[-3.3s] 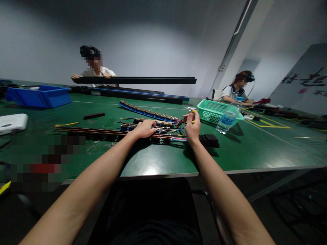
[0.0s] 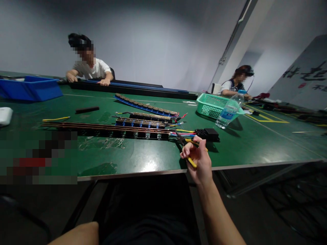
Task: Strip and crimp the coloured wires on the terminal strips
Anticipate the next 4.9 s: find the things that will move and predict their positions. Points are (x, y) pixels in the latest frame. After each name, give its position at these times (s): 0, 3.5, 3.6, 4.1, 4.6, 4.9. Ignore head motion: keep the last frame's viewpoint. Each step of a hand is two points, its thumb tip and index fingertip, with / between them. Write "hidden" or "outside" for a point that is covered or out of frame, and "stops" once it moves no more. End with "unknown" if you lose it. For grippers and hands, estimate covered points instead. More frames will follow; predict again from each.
yellow-handled pliers: (188, 149) (179, 130) (178, 130) (168, 139) (183, 129) (183, 129)
right hand: (203, 139)/(194, 142) (178, 126)/(177, 124) (176, 126)/(176, 123) (162, 139)/(162, 136) (186, 116)/(184, 121) (195, 114)/(190, 122)

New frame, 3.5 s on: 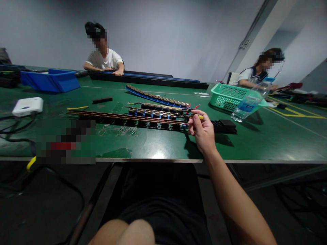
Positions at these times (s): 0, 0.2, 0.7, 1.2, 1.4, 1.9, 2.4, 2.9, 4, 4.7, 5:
yellow-handled pliers: (194, 119) (193, 119) (182, 128) (198, 119) (197, 119) (205, 107) (200, 105) (197, 105) (193, 105) (184, 109) (185, 107)
right hand: (194, 115)/(192, 113) (192, 114)/(191, 112) (176, 128)/(176, 125) (202, 104)/(199, 111) (212, 103)/(205, 112) (210, 92)/(207, 96) (206, 90)/(203, 95) (202, 93)/(199, 97) (199, 93)/(193, 98) (178, 108)/(178, 110) (180, 105)/(180, 108)

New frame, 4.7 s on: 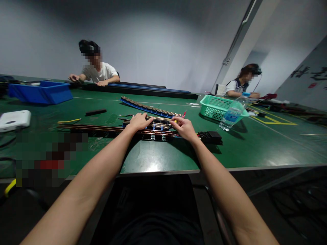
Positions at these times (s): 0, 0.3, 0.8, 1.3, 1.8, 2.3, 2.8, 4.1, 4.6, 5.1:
yellow-handled pliers: (175, 122) (176, 121) (197, 139) (186, 145) (178, 149) (186, 147) (190, 122) (188, 113) (184, 115) (174, 118)
left hand: (154, 117)/(147, 117) (154, 118)/(147, 115) (157, 121)/(153, 117) stops
right hand: (170, 122)/(170, 123) (171, 119)/(172, 121) (202, 134)/(205, 124) (180, 148)/(181, 139) (169, 156)/(170, 149) (185, 138)/(184, 143) (187, 123)/(187, 114) (191, 100)/(189, 104) (185, 106)/(183, 108) (169, 116)/(170, 119)

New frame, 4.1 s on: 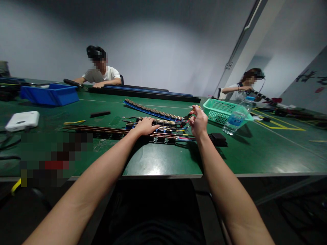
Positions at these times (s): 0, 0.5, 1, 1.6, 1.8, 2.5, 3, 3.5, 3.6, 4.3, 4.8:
yellow-handled pliers: (192, 116) (188, 118) (177, 121) (193, 132) (196, 146) (183, 148) (192, 148) (191, 155) (188, 156) (191, 122) (182, 127)
black connector block with coloured wires: (217, 140) (217, 140) (217, 140) (217, 140) (217, 140) (215, 133) (216, 137) (215, 140) stops
right hand: (195, 103)/(193, 107) (189, 109)/(187, 111) (173, 119)/(173, 121) (192, 135)/(197, 121) (202, 147)/(203, 134) (176, 159)/(169, 149) (184, 145)/(188, 148) (185, 147)/(187, 146) (180, 154)/(182, 145) (210, 109)/(191, 110) (189, 113)/(177, 122)

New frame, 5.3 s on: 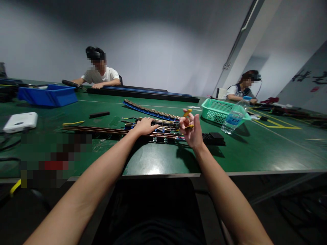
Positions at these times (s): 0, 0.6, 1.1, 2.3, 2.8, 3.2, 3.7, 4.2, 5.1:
yellow-handled pliers: (186, 122) (187, 115) (178, 121) (193, 148) (199, 148) (195, 148) (178, 146) (188, 151) (189, 116)
black connector block with coloured wires: (213, 139) (213, 139) (213, 139) (213, 139) (213, 139) (213, 139) (212, 129) (213, 136) (213, 139)
right hand: (190, 114)/(177, 114) (188, 106)/(185, 107) (173, 121)/(172, 118) (192, 154)/(191, 137) (207, 159)/(202, 138) (190, 154)/(193, 136) (179, 162)/(165, 148) (177, 145)/(184, 148) (185, 114)/(187, 102)

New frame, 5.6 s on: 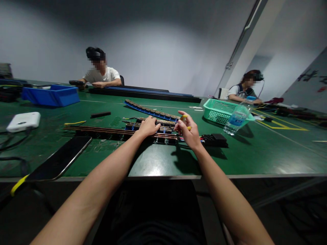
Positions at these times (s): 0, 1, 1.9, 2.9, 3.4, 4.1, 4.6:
yellow-handled pliers: (184, 122) (194, 113) (189, 116) (201, 150) (193, 152) (183, 148) (187, 149)
right hand: (179, 121)/(177, 112) (194, 105)/(192, 104) (188, 112)/(188, 112) (207, 156)/(217, 141) (185, 156)/(190, 150) (177, 156)/(171, 148) (179, 148)/(182, 147)

